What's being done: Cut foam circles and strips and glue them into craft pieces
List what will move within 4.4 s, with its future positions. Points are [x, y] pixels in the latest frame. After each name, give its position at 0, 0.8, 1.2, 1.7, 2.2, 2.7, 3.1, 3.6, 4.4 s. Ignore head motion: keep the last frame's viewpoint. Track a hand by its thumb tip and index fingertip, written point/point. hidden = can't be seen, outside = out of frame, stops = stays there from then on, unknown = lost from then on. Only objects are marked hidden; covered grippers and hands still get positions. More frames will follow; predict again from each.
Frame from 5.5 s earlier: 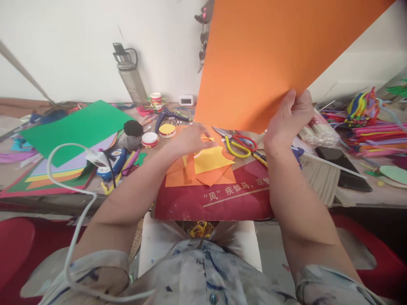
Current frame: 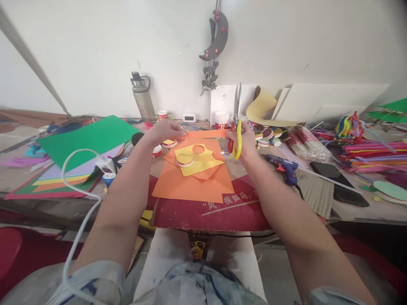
yellow and red handled scissors: [237, 132] [222, 140] [221, 142] [226, 139] [219, 144] [211, 151] stops
orange foam strip: [205, 134] [184, 124] [188, 125] [193, 120] [162, 107] [158, 108] [159, 108] [166, 106] [168, 105]
left hand: [187, 135]/[183, 136] [208, 127]/[207, 131] [180, 104]/[189, 113] [168, 103]/[186, 113] [184, 106]/[181, 112] [171, 105]/[174, 106] [172, 105]/[175, 103] [182, 107]/[184, 113] [185, 111]/[186, 110]
right hand: [225, 132]/[230, 123] [209, 141]/[217, 135] [206, 143]/[215, 136] [211, 139]/[220, 134] unknown

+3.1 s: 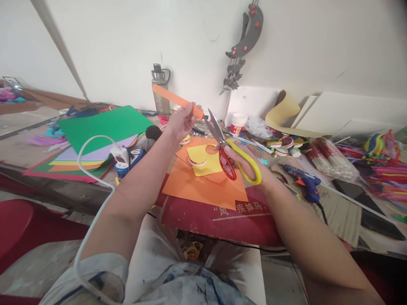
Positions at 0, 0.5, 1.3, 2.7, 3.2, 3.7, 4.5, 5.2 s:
orange foam strip: [178, 101] [187, 100] [190, 99] [197, 100] [199, 102] [199, 103] [199, 102] [197, 100]
left hand: [192, 100]/[195, 98] [203, 103]/[204, 109] [206, 107]/[207, 106] [210, 108]/[201, 113] [209, 108]/[201, 113] [210, 107]/[202, 112] [210, 106]/[202, 110] [210, 105]/[202, 108]

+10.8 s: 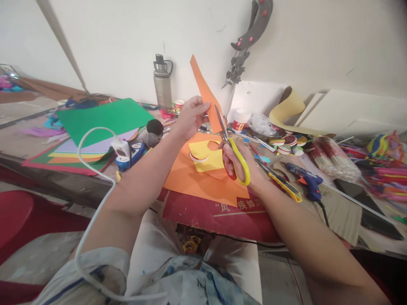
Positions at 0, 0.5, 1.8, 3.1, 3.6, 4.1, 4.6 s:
orange foam strip: [206, 94] [204, 93] [211, 101] [215, 103] [211, 105] [213, 112] [216, 115]
left hand: [211, 100]/[203, 106] [211, 95]/[202, 104] [217, 100]/[207, 109] [227, 106]/[212, 113] [216, 95]/[207, 108] [216, 99]/[210, 106] [220, 101]/[213, 106]
right hand: [221, 143]/[219, 151] [216, 144]/[221, 154] [222, 142]/[219, 150] [223, 141]/[229, 154] stops

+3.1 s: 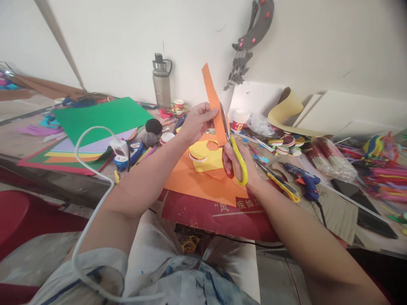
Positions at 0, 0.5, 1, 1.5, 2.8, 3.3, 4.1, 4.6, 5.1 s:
orange foam strip: [215, 103] [210, 105] [213, 112] [215, 115] [215, 121] [216, 122] [215, 122] [218, 128] [219, 130]
left hand: [226, 106]/[211, 113] [215, 95]/[206, 108] [216, 99]/[210, 106] [219, 101]/[212, 106] [219, 100]/[210, 108] [219, 100]/[212, 105] [216, 97]/[208, 108] [218, 100]/[210, 110] [219, 102]/[212, 109]

